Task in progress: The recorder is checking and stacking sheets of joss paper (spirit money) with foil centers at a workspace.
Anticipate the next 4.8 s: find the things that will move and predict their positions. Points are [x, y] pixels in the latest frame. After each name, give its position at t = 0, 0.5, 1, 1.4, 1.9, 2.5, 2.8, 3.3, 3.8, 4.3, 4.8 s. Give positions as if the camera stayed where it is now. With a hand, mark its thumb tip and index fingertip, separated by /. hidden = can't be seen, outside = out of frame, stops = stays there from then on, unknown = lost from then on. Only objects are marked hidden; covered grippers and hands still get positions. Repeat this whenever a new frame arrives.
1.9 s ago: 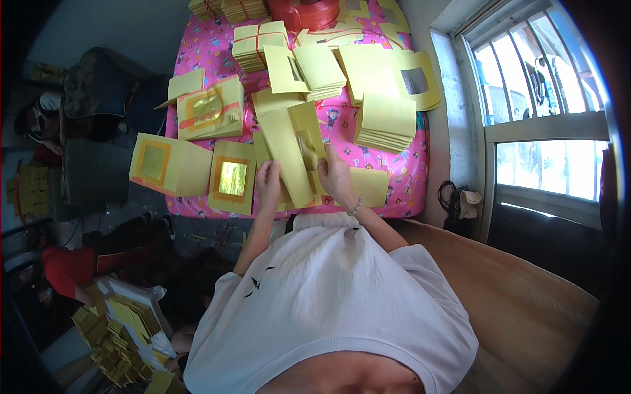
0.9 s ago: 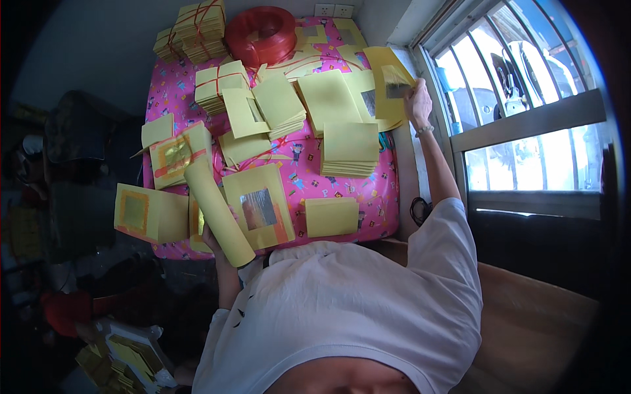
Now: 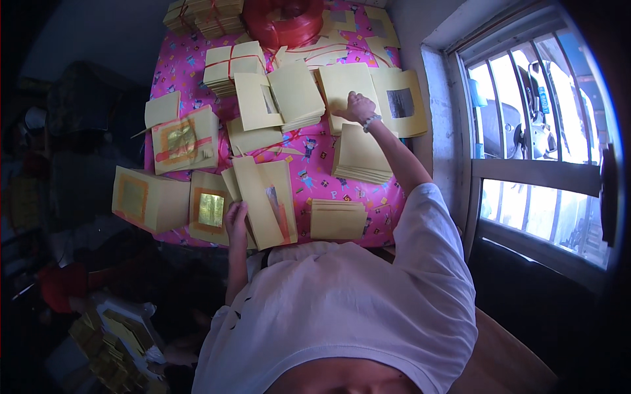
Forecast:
plain yellow paper sheet: [348, 91] [349, 89] [350, 87] [359, 81] [322, 97] [290, 179] [265, 196] [272, 199] hidden hidden hidden
first sheaf of silver-foil joss paper: [256, 202] [263, 202] [263, 202] [261, 201] [258, 200] [246, 206] [221, 220] [241, 214] [270, 199] [261, 193] [259, 202]
left hand: [244, 204]/[248, 206] [252, 205]/[255, 207] [252, 205]/[256, 207] [250, 203]/[255, 203] [251, 199]/[251, 199] [231, 204]/[237, 202] [205, 219]/[212, 212] [222, 212]/[229, 207] [260, 200]/[256, 196] [243, 203]/[221, 189] [242, 211]/[232, 199]
right hand: [332, 113]/[352, 98] [330, 124]/[350, 106] [341, 115]/[352, 113] [351, 94]/[358, 94] [349, 127]/[362, 129] [288, 215]/[292, 207] [265, 226]/[269, 220] [296, 196]/[306, 183] [295, 186]/[302, 187] [291, 193]/[290, 184] [285, 201]/[287, 193]

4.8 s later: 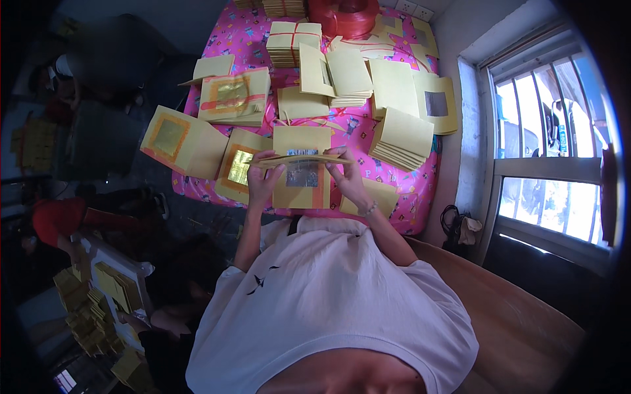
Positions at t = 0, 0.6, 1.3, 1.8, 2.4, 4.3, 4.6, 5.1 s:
first sheaf of silver-foil joss paper: [301, 160] [304, 146] [302, 153] [305, 159] [303, 187] [304, 162] [302, 160] [303, 156]
left hand: [282, 166]/[274, 153] [288, 159]/[285, 151] [288, 157]/[288, 152] [289, 169]/[289, 159] [280, 180]/[279, 172] [286, 171]/[277, 159] [285, 168]/[280, 161] [299, 172]/[293, 162]
right hand: [327, 164]/[330, 156] [325, 157]/[329, 139] [325, 155]/[325, 147] [326, 172]/[324, 162] [332, 184]/[327, 176] [322, 172]/[333, 176] stops

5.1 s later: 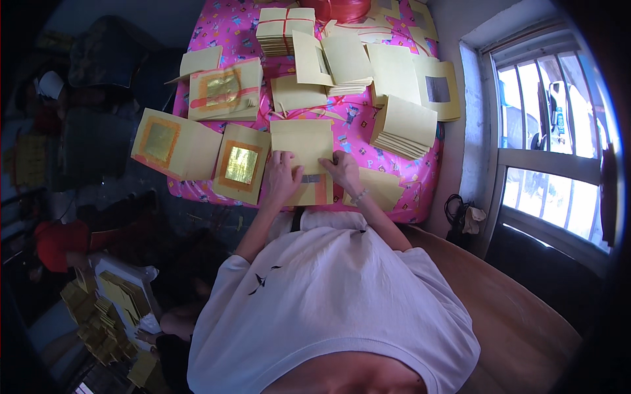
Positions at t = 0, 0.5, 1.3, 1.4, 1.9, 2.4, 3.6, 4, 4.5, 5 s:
first sheaf of silver-foil joss paper: [302, 149] [303, 149] [303, 149] [301, 150] [302, 148] [303, 147] [367, 187] stops
left hand: [299, 166]/[292, 156] [302, 167]/[292, 156] [288, 172]/[283, 163] [285, 172]/[283, 163] [282, 171]/[284, 158] [277, 161]/[269, 146] [345, 197]/[341, 184] [343, 193]/[336, 177] [344, 194]/[336, 171] [358, 197]/[358, 189]
right hand: [321, 161]/[332, 164] [314, 171]/[322, 168] [316, 172]/[324, 169] [316, 174]/[323, 171] [309, 171]/[320, 165] [308, 174]/[318, 161] [381, 196]/[386, 191] [378, 192]/[385, 190] [378, 193]/[385, 190] [383, 193]/[395, 183]

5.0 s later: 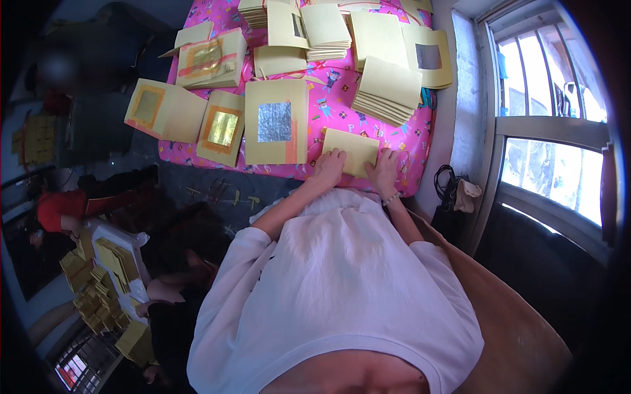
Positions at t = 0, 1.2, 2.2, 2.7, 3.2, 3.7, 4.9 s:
second sheaf of silver-foil joss paper: [275, 122] [263, 121] [264, 121] [265, 121] [265, 121] [265, 120] [265, 92]
left hand: [341, 165]/[341, 158] [286, 158]/[280, 155] [284, 165]/[280, 149] [284, 162]/[281, 147] [283, 162]/[281, 147] [283, 162]/[282, 148] [280, 121]/[278, 96]
right hand: [369, 163]/[382, 153] [303, 161]/[307, 153] [302, 155]/[307, 150] [303, 159]/[305, 150] [302, 158]/[306, 149] [303, 156]/[306, 150] [305, 96]/[314, 97]

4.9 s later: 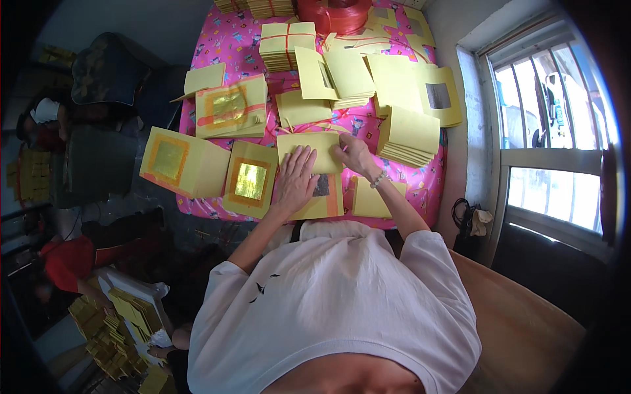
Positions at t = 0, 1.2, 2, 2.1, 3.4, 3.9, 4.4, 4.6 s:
second sheaf of silver-foil joss paper: [312, 155] [310, 151] [309, 149] [309, 149] [310, 153] [385, 195] stops
left hand: [317, 176]/[315, 152] [314, 170]/[312, 146] [316, 171]/[313, 147] [315, 172]/[312, 148] [283, 156]/[271, 144] [357, 198]/[353, 179] stops
right hand: [335, 148]/[342, 147] [333, 146]/[340, 146] [326, 175]/[331, 172] [326, 176]/[331, 173] [322, 170]/[325, 153] [393, 199]/[402, 190] [390, 204]/[400, 197] [389, 204]/[398, 197]

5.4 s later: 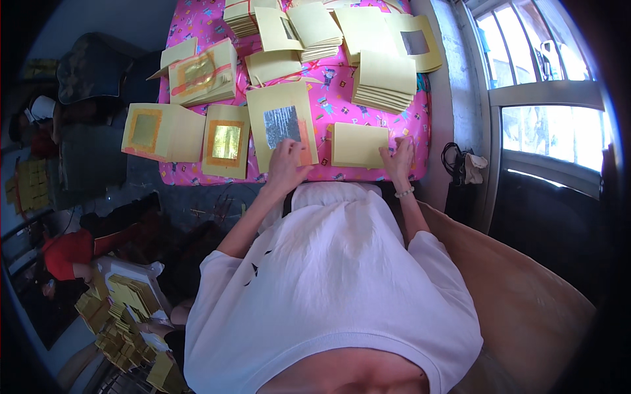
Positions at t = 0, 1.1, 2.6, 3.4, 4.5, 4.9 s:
third sheaf of silver-foil joss paper: [281, 126] [278, 125] [279, 127] [271, 117] [272, 127] [271, 127]
left hand: [309, 167]/[304, 147] [292, 163]/[290, 161] [289, 163]/[289, 161] [274, 136]/[278, 137] [266, 148]/[264, 143] [266, 148]/[264, 143]
right hand: [384, 148]/[398, 139] [320, 152]/[321, 143] [316, 144]/[320, 147] [276, 163]/[284, 147] [379, 54]/[393, 51] [379, 55]/[393, 49]

